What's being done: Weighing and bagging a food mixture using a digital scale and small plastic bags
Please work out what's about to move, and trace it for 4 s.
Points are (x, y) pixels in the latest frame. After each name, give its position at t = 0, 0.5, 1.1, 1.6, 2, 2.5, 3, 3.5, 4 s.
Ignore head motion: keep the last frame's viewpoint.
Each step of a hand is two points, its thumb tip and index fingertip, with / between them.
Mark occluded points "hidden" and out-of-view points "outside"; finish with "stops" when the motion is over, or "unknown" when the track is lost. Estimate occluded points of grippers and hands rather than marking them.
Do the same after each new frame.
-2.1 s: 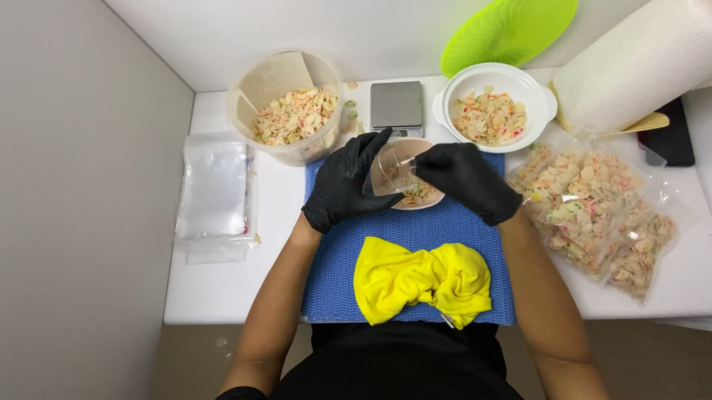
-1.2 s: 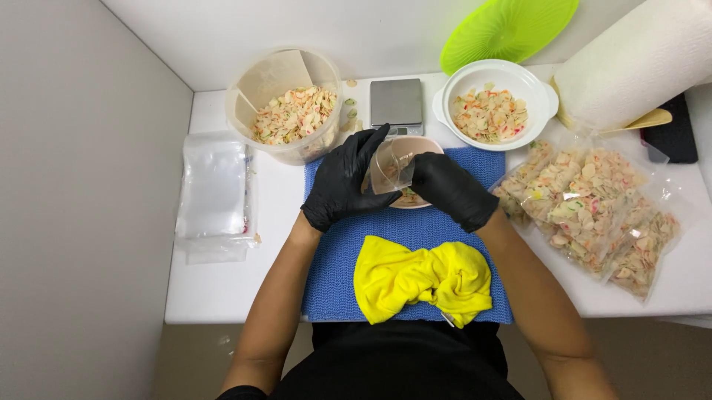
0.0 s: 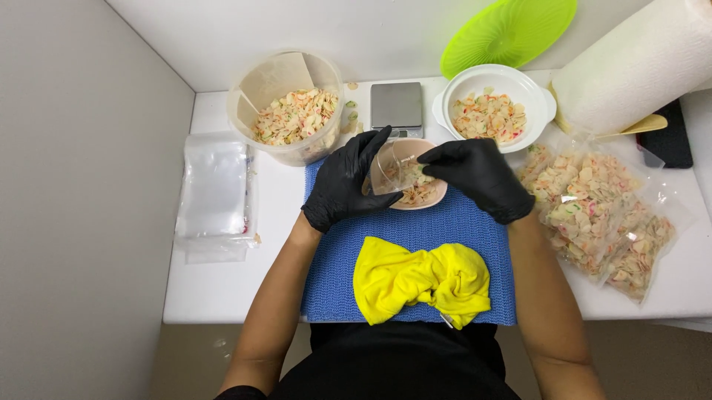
right hand: (422, 173)/(419, 161) (421, 147)/(421, 135) (392, 185)/(386, 174) (431, 147)/(429, 126) (396, 186)/(390, 175) (428, 153)/(428, 139) (404, 190)/(398, 176) (415, 169)/(414, 158) (420, 175)/(413, 165)

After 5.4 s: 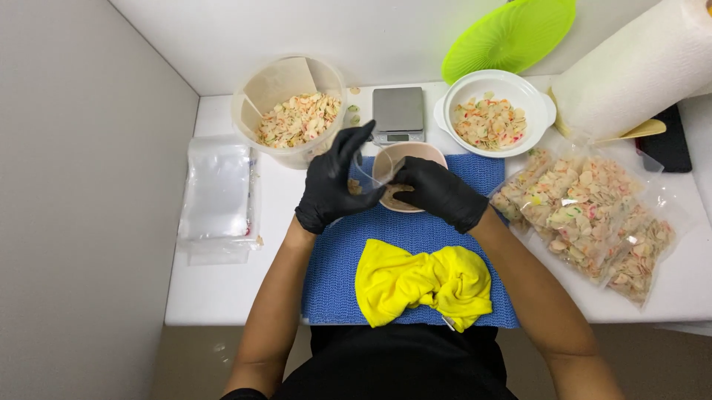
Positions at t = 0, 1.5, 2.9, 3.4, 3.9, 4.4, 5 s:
small clear plastic bag: (369, 170) (387, 171) (377, 170) (388, 172) stops
left hand: (388, 192)/(372, 121) (401, 197)/(388, 128) (389, 193)/(377, 122) (398, 195)/(390, 131) stops
right hand: (391, 196)/(388, 184) (417, 176)/(412, 168) (427, 156)/(424, 143) (419, 175)/(415, 166) (413, 159)/(414, 143) (413, 184)/(410, 177) (403, 193)/(395, 180)

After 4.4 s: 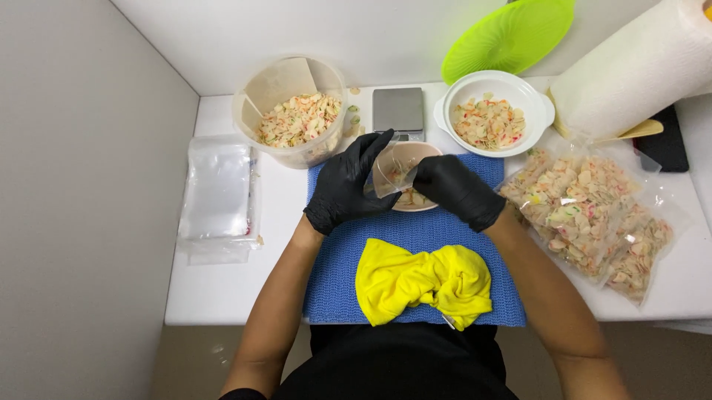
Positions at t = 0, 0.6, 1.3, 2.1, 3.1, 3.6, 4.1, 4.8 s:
left hand: (401, 197)/(393, 132) (396, 198)/(389, 128) (401, 200)/(392, 132) (398, 197)/(390, 135) (393, 194)/(380, 123) (402, 196)/(391, 130) (400, 199)/(390, 130) (398, 193)/(384, 127)
right hand: (412, 185)/(410, 177) (402, 193)/(395, 180) (419, 164)/(417, 155) (390, 188)/(391, 177) (390, 192)/(393, 173) (428, 145)/(430, 135) (404, 197)/(408, 183) (420, 174)/(415, 163)

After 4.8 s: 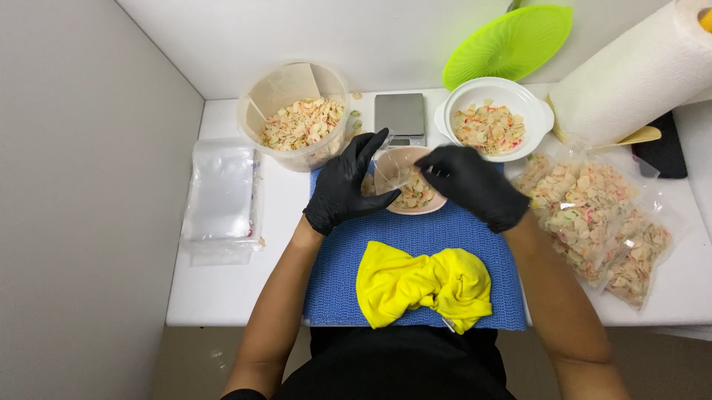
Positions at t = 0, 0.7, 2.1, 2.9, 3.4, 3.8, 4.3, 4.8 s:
right hand: (421, 176)/(416, 165) (412, 166)/(409, 155) (404, 185)/(402, 174) (424, 152)/(423, 140) (414, 183)/(409, 177) (427, 153)/(429, 136) (410, 194)/(408, 182) (419, 151)/(415, 138)

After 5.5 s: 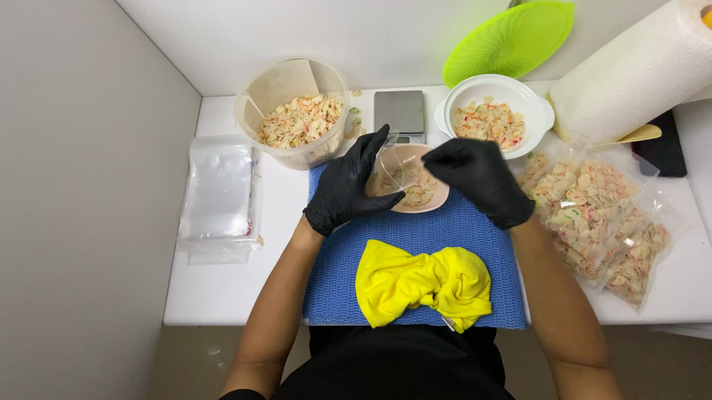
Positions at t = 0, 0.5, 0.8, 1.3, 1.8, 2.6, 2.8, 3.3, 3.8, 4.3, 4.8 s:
small clear plastic bag: (387, 171) (387, 171) (388, 172) (387, 173) (392, 173) (390, 173) (389, 174) (346, 170) (362, 185) (384, 165) (352, 174)
left hand: (400, 197)/(388, 131) (402, 199)/(390, 129) (402, 198)/(391, 129) (402, 199)/(390, 132) (404, 201)/(390, 129) (406, 200)/(393, 129) (403, 202)/(391, 135) (359, 172)/(337, 112) (389, 210)/(361, 133) (392, 204)/(366, 114) (376, 182)/(358, 111)
right hand: (423, 169)/(423, 156) (407, 195)/(403, 183) (414, 186)/(416, 180) (422, 173)/(412, 158) (427, 145)/(430, 125) (392, 187)/(389, 176) (415, 173)/(410, 165) (432, 144)/(435, 130) (371, 173)/(367, 161) (393, 155)/(380, 149) (402, 153)/(402, 147)

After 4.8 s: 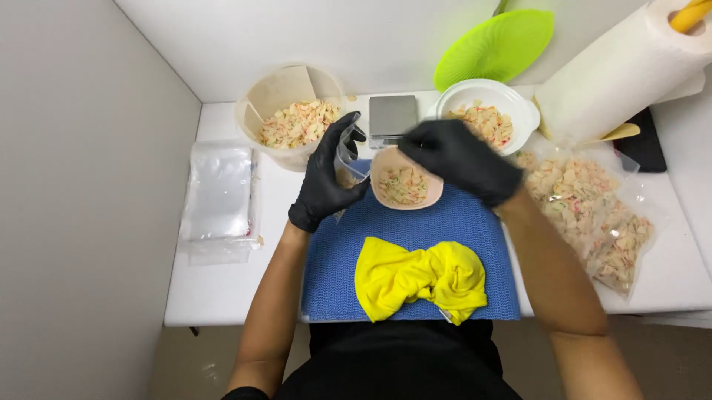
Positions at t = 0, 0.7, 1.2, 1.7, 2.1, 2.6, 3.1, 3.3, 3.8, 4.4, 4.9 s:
small clear plastic bag: (350, 170) (378, 167) (386, 167) (375, 161) (379, 163) (370, 161) (379, 161) stops
left hand: (373, 177)/(355, 110) (399, 184)/(381, 115) (407, 186)/(391, 117) (396, 176)/(378, 111) (400, 178)/(383, 114) (390, 174)/(371, 112) (399, 177)/(382, 112) stops
right hand: (398, 148)/(397, 143) (391, 184)/(398, 175) (424, 151)/(431, 139) (393, 190)/(393, 167) (413, 178)/(403, 170) (413, 139)/(411, 130) (406, 180)/(400, 173) (419, 137)/(422, 127) (399, 193)/(400, 179) (404, 148)/(403, 136) (396, 192)/(398, 181)

